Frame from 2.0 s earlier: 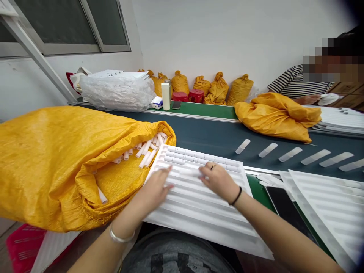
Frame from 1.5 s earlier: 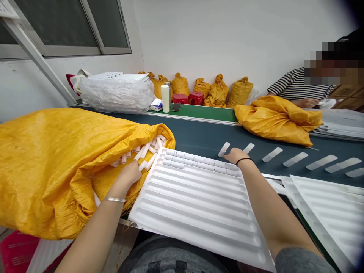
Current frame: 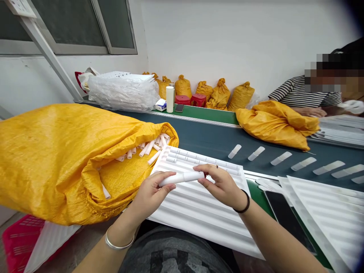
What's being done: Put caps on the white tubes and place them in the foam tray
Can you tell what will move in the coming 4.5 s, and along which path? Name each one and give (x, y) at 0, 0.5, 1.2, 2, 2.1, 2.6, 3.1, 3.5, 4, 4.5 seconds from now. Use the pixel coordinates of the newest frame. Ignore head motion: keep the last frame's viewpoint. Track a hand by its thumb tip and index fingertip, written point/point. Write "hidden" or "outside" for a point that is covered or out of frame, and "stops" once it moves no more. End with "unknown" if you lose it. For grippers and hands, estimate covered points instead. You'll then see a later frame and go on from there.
white tube: (172, 180) (175, 187) (219, 146) (237, 146) stops
white cap: (194, 176) (191, 186) (216, 151) (262, 155) stops
white tube: hidden hidden hidden (164, 166) (167, 168) (168, 176) (177, 178) (183, 179) (183, 180) (223, 145)
white cap: hidden hidden hidden (180, 161) (182, 165) (186, 172) (192, 176) (195, 178) (195, 179) (220, 149)
left hand: (174, 185)/(176, 175) (179, 193)/(184, 182) unknown
right hand: (200, 179)/(194, 170) (194, 192)/(189, 182) (215, 152)/(217, 154) (187, 162)/(182, 158) (191, 167)/(185, 162) (195, 173)/(190, 167) (197, 173)/(193, 174) (196, 172)/(194, 181) (192, 187)/(188, 180) (219, 151)/(222, 151)

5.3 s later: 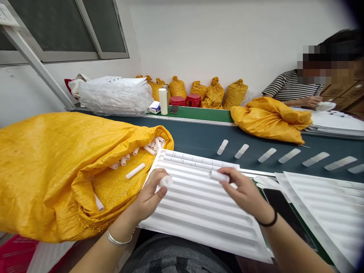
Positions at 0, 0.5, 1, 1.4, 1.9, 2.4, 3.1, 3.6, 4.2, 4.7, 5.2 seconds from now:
white tube: (165, 181) hidden hidden (189, 196) (223, 145) (251, 153) stops
white cap: (220, 176) hidden hidden (197, 195) (220, 150) (247, 158) stops
white tube: (135, 171) (135, 171) (135, 171) (135, 171) (140, 168) (167, 174) (176, 194) (171, 188) (172, 190) (184, 196) (188, 210)
white cap: hidden hidden hidden hidden (218, 168) (222, 166) (195, 187) (195, 185) (188, 190) (203, 192) (210, 209)
left hand: (164, 187)/(169, 180) (176, 199)/(183, 189) (181, 200)/(186, 186) (182, 199)/(186, 183) (139, 170)/(138, 166) (166, 177)/(169, 170) (176, 196)/(182, 180) (170, 191)/(175, 179) (169, 193)/(180, 182) (176, 204)/(180, 188) (177, 207)/(179, 192)
right hand: (223, 180)/(219, 172) (211, 196)/(202, 185) (201, 197)/(195, 185) (196, 197)/(193, 188) (217, 149)/(221, 150) (222, 169)/(220, 165) (203, 191)/(196, 183) (202, 188)/(197, 176) (201, 197)/(194, 184) (201, 196)/(198, 181) (213, 187)/(198, 184)

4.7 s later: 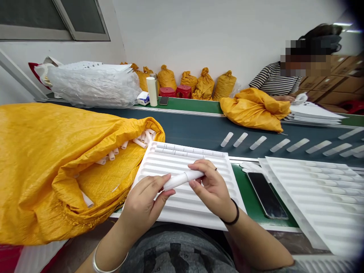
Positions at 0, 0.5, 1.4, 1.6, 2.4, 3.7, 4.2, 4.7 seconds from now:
white tube: (175, 181) (180, 193) (215, 131) (218, 132) stops
white cap: (195, 174) (202, 189) (212, 137) stops
white tube: hidden hidden hidden (117, 162) hidden (208, 136) stops
white tube: hidden hidden hidden hidden hidden hidden (138, 164) (152, 173)
white cap: hidden hidden hidden hidden hidden hidden (189, 153) (181, 166)
left hand: (169, 192)/(172, 177) (170, 195)/(171, 181) (99, 166)/(101, 161) (119, 165)/(119, 162) (167, 185)/(173, 170) unknown
right hand: (192, 182)/(190, 169) (204, 173)/(190, 171) (210, 137)/(213, 137) (209, 146)/(207, 146) (189, 179)/(182, 172) (208, 144)/(211, 144) (191, 158)/(189, 154) (185, 169)/(181, 160)

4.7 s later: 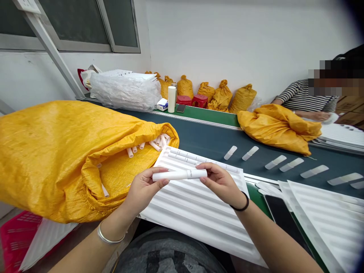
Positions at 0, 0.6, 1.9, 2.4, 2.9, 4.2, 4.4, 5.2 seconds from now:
white tube: hidden hidden (178, 185) (225, 146) (251, 153) stops
white cap: hidden (202, 182) (193, 184) (219, 150) (246, 158) stops
white tube: hidden hidden hidden (138, 146) (161, 158) (178, 173) (176, 182) (234, 150)
white cap: hidden hidden hidden hidden (193, 159) (194, 171) (189, 181) (230, 154)
left hand: (168, 180)/(166, 172) (173, 184)/(171, 175) (176, 194)/(183, 183) (137, 152)/(138, 152) (157, 163)/(158, 159) (173, 183)/(176, 173) (172, 191)/(175, 178) unknown
right hand: (200, 178)/(197, 168) (196, 186)/(189, 168) (195, 190)/(190, 183) (216, 153)/(218, 154) (199, 160)/(198, 160) (195, 177)/(191, 171) (187, 188)/(185, 181) (195, 154)/(195, 155)

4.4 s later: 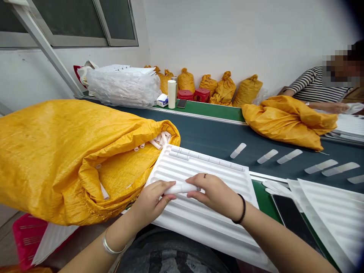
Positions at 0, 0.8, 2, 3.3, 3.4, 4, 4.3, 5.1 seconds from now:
white tube: (175, 189) (240, 149) stops
white cap: (190, 187) (235, 153) stops
white tube: hidden hidden (163, 181) (229, 145) stops
white cap: hidden (192, 154) (188, 180) (223, 152) (225, 150) stops
white tube: hidden hidden (120, 172) (132, 167) (140, 165) (150, 178) (146, 190) hidden
white cap: hidden hidden (174, 153) (174, 153) (174, 153) (172, 173) (182, 175) (173, 202)
right hand: (188, 190)/(186, 182) (197, 152)/(197, 153) (196, 186)/(188, 176) (202, 148)/(202, 150) (188, 150)/(186, 150) (179, 174)/(174, 168) (190, 179)/(182, 169) (191, 183)/(185, 177)

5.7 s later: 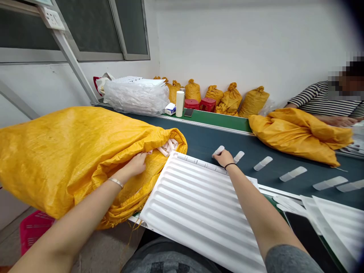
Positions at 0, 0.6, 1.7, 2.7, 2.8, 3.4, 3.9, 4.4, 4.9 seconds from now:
white tube: (149, 152) (152, 164) (153, 199) (211, 146) (216, 147) stops
white cap: hidden (194, 158) (181, 189) (209, 152) (209, 152) (217, 155) stops
white tube: hidden hidden hidden (151, 150) (152, 150) (168, 162) (174, 173) (182, 177) (182, 186)
white cap: hidden hidden (182, 156) (182, 156) (182, 156) (181, 162) (191, 173) (197, 177) (194, 187)
left hand: (146, 162)/(150, 153) (154, 164)/(152, 164) (170, 193)/(175, 183) (151, 149)/(155, 147) (152, 149)/(156, 147) (164, 166)/(167, 160) (173, 178)/(178, 169) (177, 183)/(182, 173) (181, 190)/(188, 181)
right hand: (213, 154)/(215, 154) (198, 159)/(195, 159) (191, 189)/(186, 179) (209, 155)/(213, 160) (203, 155)/(203, 159) (187, 165)/(184, 159) (198, 178)/(193, 169) (199, 180)/(194, 173) (194, 189)/(189, 191)

